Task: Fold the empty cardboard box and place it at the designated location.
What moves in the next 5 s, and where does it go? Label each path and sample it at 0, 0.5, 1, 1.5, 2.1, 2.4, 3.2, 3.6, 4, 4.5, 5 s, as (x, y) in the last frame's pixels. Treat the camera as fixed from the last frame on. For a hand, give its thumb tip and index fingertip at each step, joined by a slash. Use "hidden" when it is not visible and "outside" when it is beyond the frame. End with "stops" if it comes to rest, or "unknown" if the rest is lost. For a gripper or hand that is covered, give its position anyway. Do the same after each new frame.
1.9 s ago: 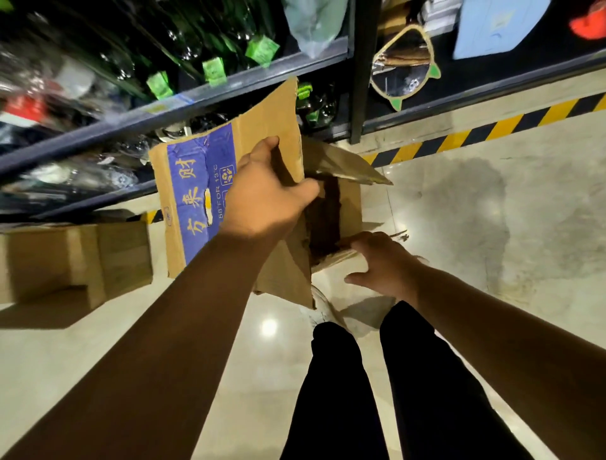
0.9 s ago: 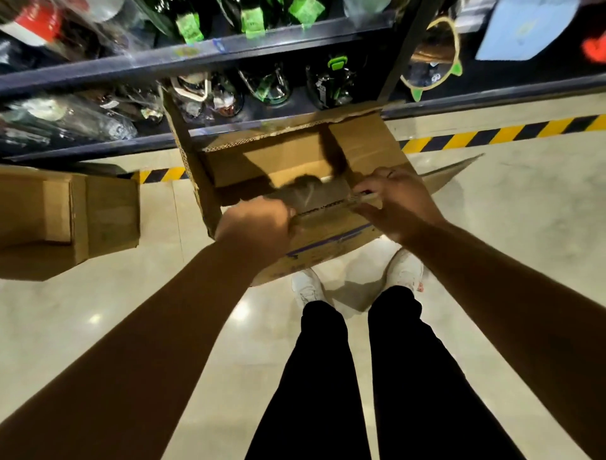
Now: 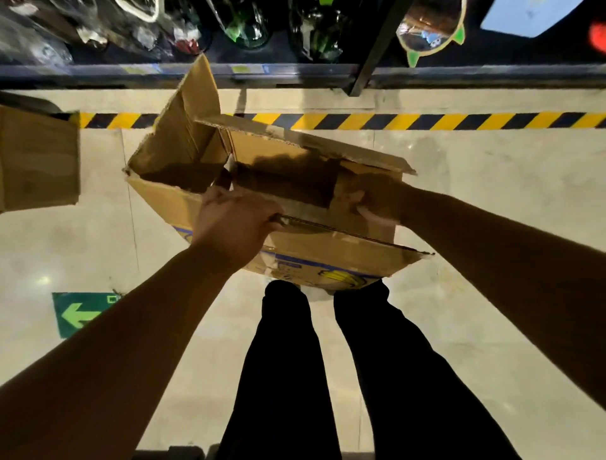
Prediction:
cardboard box with blue band and banana print: (279, 194) (263, 201) (275, 164) (298, 161) (346, 200) (345, 189) (259, 159) (164, 172) (176, 138) (179, 80) (184, 64)
left hand: (281, 214)/(280, 211) (263, 227)/(262, 221) (258, 207)/(255, 210) (307, 156)/(300, 148) (362, 173)/(357, 113) (335, 165)/(355, 92) (221, 149)/(211, 141) (45, 154)/(39, 155) outside (27, 44)/(31, 40) (39, 38)/outside
right hand: (347, 199)/(347, 194) (338, 226)/(318, 219) (405, 175)/(397, 165) (415, 172)/(414, 140) (470, 218)/(462, 191) (501, 227)/(492, 204) (311, 153)/(310, 117) (124, 134)/(133, 130) (154, 100)/(170, 98) (186, 23)/(191, 17) (182, 24)/outside

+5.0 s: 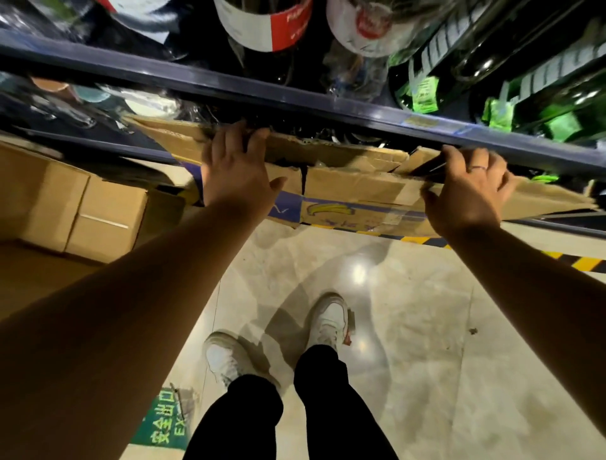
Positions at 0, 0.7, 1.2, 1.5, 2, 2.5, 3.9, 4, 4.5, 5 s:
cardboard box with blue band and banana print: (355, 190) (329, 228) (330, 228) (320, 234) stops
cardboard box with green print: (80, 218) (80, 218) (80, 218) (80, 218) (44, 214) (39, 203) (132, 272) (128, 272) (117, 257) (113, 258)
left hand: (281, 177)/(260, 127) (184, 264)/(152, 212) (123, 319)/(106, 267) (129, 319)/(114, 273) (121, 301)/(104, 284) (24, 291)/(32, 284) (12, 448)/outside outside/(57, 380) (90, 451)/(85, 346) (107, 444)/(93, 344)
right hand: (429, 192)/(453, 146) (309, 254)/(313, 226) (283, 278)/(285, 234) (267, 298)/(278, 245) (181, 329)/(179, 279) (115, 348)/(124, 300) (93, 429)/(138, 393) (96, 437)/(149, 404) (160, 399)/(175, 395) (122, 381)/(150, 355)

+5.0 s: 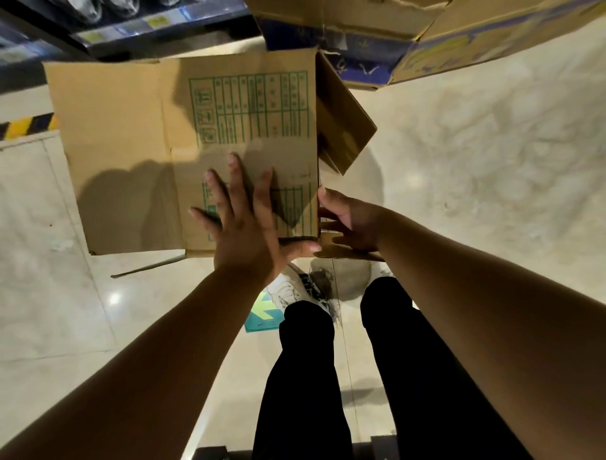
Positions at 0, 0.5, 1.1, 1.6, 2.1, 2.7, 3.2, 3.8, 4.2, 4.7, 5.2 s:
cardboard box with green print: (213, 156) (225, 167) (244, 147) (216, 106) (79, 85) (120, 167) (227, 201) (271, 196) (290, 187) (303, 155) (286, 106)
left hand: (322, 241)/(263, 169) (323, 253)/(262, 181) (357, 257)/(314, 169) (300, 192)/(285, 146) (156, 149)/(149, 81) outside/(25, 127) (80, 189)/(93, 182) (127, 171)/(127, 150) (150, 175)/(165, 161) (256, 129)/(245, 140) (327, 144)/(324, 150)
right hand: (310, 185)/(302, 200) (336, 200)/(344, 199) (385, 204)/(405, 201) (355, 195)/(364, 161) (314, 203)/(321, 202) (188, 236)/(195, 230) (288, 206)/(325, 193) (356, 227)/(399, 188) (424, 238)/(414, 188) (403, 232)/(394, 217) (405, 248)/(385, 201)

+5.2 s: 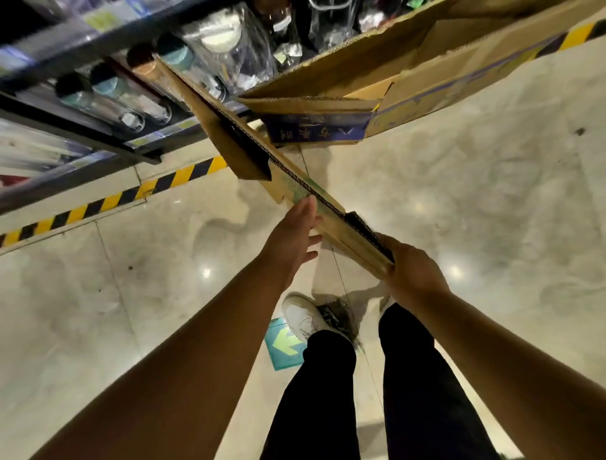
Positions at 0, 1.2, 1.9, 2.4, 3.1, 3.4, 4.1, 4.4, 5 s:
cardboard box with blue band and banana print: (402, 81) (402, 81) (445, 16) (423, 54) hidden hidden hidden hidden hidden
cardboard box with green print: (284, 180) (453, 75) (433, 37) (448, 50) outside hidden hidden hidden hidden
left hand: (315, 197)/(316, 200) (367, 93)/(357, 51) (360, 35)/(333, 16) (379, 51)/(361, 50) (155, 109)/(75, 136) unknown
right hand: (390, 264)/(368, 230) (577, 53)/(582, 38) outside outside unknown

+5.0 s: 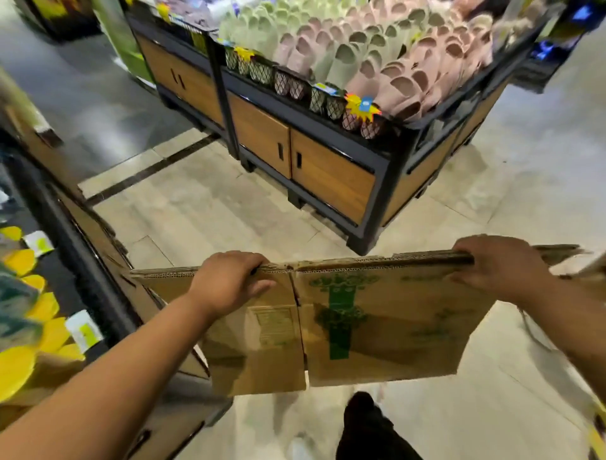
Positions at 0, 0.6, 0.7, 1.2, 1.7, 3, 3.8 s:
cardboard box with green print: (346, 318) (240, 156) (221, 146) (152, 98) (108, 71) (74, 142) (82, 161)
left hand: (277, 283)/(265, 268) (192, 150)/(183, 158) (175, 140)/(168, 150) (114, 101)/(109, 104) (78, 78)/(74, 82) (71, 151)/(69, 158) (74, 173)/(70, 181)
right hand: (446, 276)/(457, 267) (284, 120)/(288, 110) (260, 110)/(263, 101) (185, 72)/(185, 61) (121, 45)/(118, 41) (57, 129)/(52, 129) (58, 148)/(49, 149)

